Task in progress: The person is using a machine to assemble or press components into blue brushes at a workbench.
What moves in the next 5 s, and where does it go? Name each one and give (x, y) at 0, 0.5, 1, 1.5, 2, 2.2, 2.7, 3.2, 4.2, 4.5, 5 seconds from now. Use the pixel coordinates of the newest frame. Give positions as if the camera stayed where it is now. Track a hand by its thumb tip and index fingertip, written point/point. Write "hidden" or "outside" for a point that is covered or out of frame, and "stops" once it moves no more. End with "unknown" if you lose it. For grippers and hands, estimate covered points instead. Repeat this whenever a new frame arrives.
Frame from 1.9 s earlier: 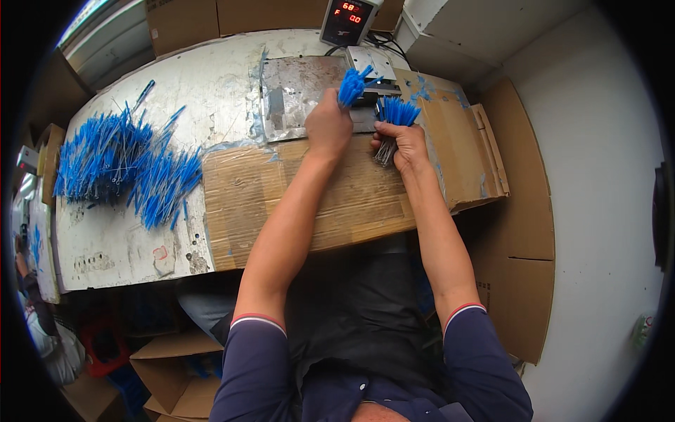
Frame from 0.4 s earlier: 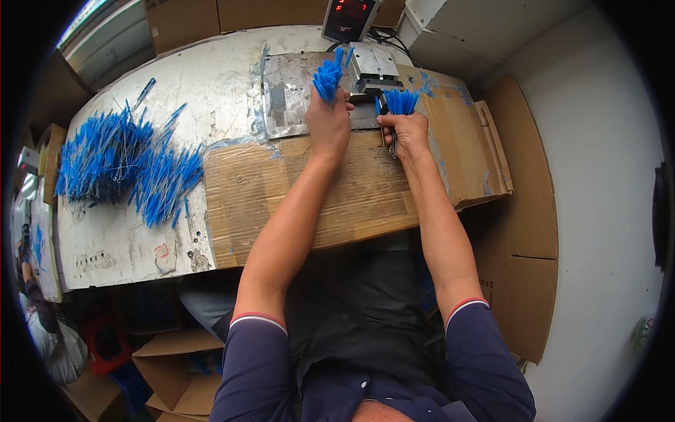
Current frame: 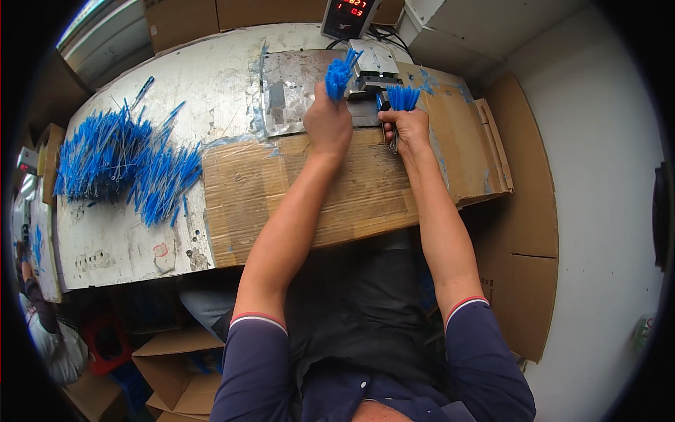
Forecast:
bunch of blue wire brushes: (336, 81) (361, 91) (368, 97) (355, 85) (357, 86) (355, 85) (353, 83) (362, 90) (351, 81) (359, 87) (363, 89)
left hand: (341, 89)/(334, 85) (347, 103)/(348, 93) (347, 110)/(353, 98) (344, 99)/(344, 91) (348, 100)/(347, 90) (347, 100)/(346, 90) (341, 97)/(342, 88) (345, 103)/(349, 94) (338, 95)/(336, 88) (342, 99)/(343, 91) (342, 104)/(346, 93)

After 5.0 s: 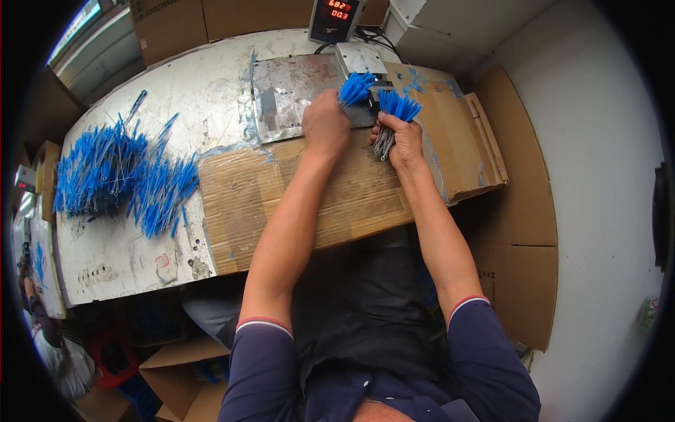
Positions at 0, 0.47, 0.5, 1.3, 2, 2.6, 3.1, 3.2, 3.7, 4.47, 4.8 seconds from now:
bunch of blue wire brushes: (352, 91) (348, 89) (346, 86) (346, 85) (325, 81) (350, 91) (354, 94) (356, 96) (336, 84) (349, 90) (356, 95)
left hand: (333, 107)/(336, 96) (335, 104)/(334, 99) (334, 102)/(332, 97) (352, 98)/(349, 90) (331, 90)/(328, 90) (333, 104)/(334, 97) (336, 107)/(339, 99) (334, 110)/(339, 99) (325, 101)/(323, 93) (335, 104)/(333, 96) (334, 110)/(337, 100)
right hand: (381, 114)/(382, 116) (376, 121)/(374, 121) (374, 122)/(373, 122) (366, 126)/(368, 124) (371, 112)/(377, 112) (373, 108)/(377, 110) (375, 120)/(382, 119) (373, 120)/(382, 120) (369, 112)/(375, 115) (377, 112)/(379, 112) (377, 120)/(378, 120)

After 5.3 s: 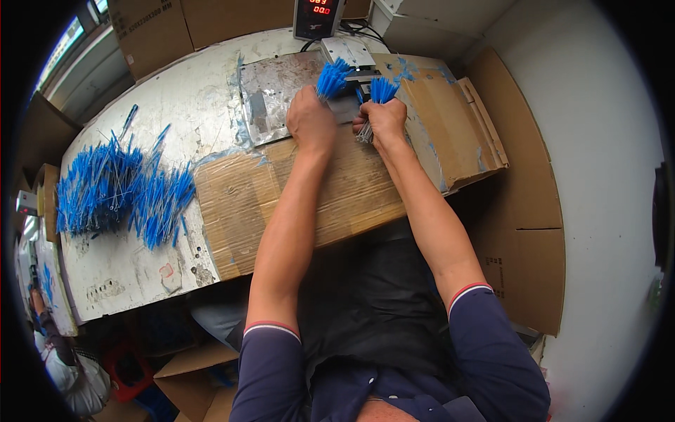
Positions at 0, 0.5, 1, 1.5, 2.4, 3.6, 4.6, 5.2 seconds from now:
bunch of blue wire brushes: (329, 81) (336, 85) (344, 90) (328, 81) (339, 87) (334, 82) (342, 90) (330, 81)

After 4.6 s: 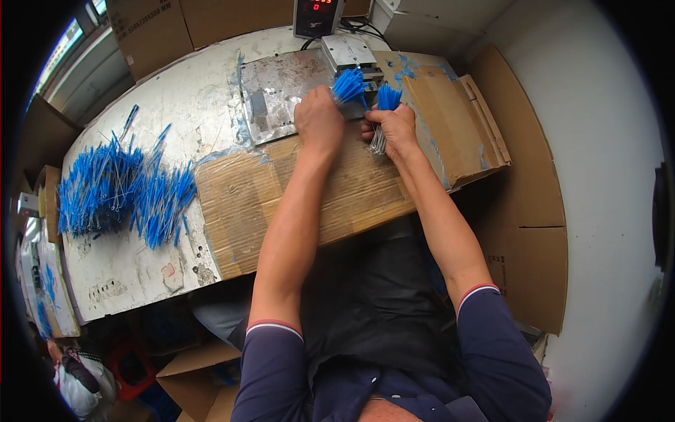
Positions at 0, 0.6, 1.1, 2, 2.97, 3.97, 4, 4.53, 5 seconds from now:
bunch of blue wire brushes: (345, 88) (332, 79) (332, 79) (332, 80) (344, 86) (331, 80) (331, 80) (341, 84) (344, 86)
left hand: (327, 103)/(328, 96) (321, 93)/(319, 86) unknown
right hand: (368, 113)/(372, 110) (362, 100)/(368, 102) (368, 101)/(371, 100) (362, 102)/(369, 99) (370, 109)/(374, 107) (365, 103)/(368, 105) (365, 103)/(369, 105) (370, 100)/(371, 101) (365, 106)/(366, 103)

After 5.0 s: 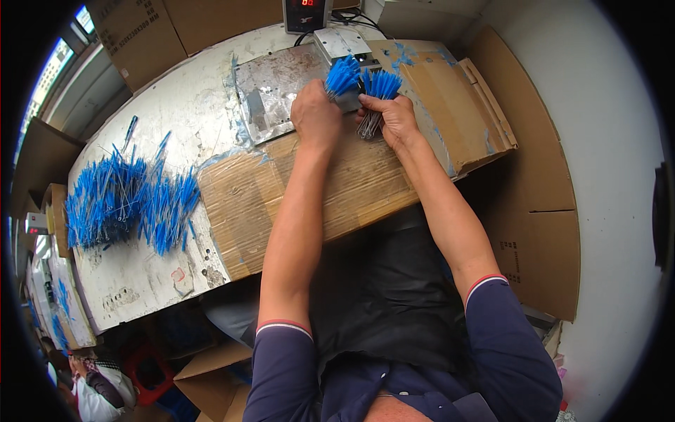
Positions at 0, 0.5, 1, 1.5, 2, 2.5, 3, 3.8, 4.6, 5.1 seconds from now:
bunch of blue wire brushes: (340, 79) (330, 72) (322, 70) (314, 71) (332, 72) (340, 75) (322, 70) (324, 69) (338, 75) (341, 76)
left hand: (325, 94)/(322, 86) (324, 91)/(319, 86) (330, 84)/(324, 80) (320, 79)/(312, 78) (325, 91)/(323, 83) (329, 91)/(324, 83) (319, 90)/(314, 84) (318, 87)/(313, 82) (326, 92)/(323, 84) (323, 96)/(324, 86)

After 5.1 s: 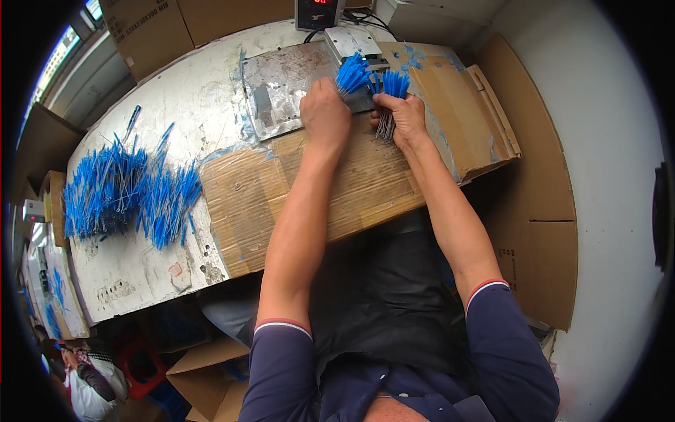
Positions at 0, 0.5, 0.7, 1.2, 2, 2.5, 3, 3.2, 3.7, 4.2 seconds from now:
bunch of blue wire brushes: (350, 76) (336, 70) (336, 70) (349, 74) (334, 75) (327, 73) (345, 80) (345, 80) (327, 76) (334, 74)
bunch of blue wire brushes: (391, 99) (381, 94) (378, 92) (390, 95) (388, 100) (381, 95) (387, 100) (389, 100) (394, 109) (386, 97)
left hand: (331, 95)/(333, 85) (329, 89)/(325, 83) (330, 88)/(325, 81) (333, 93)/(333, 84) (326, 96)/(325, 92) (319, 91)/(316, 86) (333, 98)/(328, 87) (333, 98)/(329, 87) (319, 94)/(316, 91) (323, 91)/(321, 88)

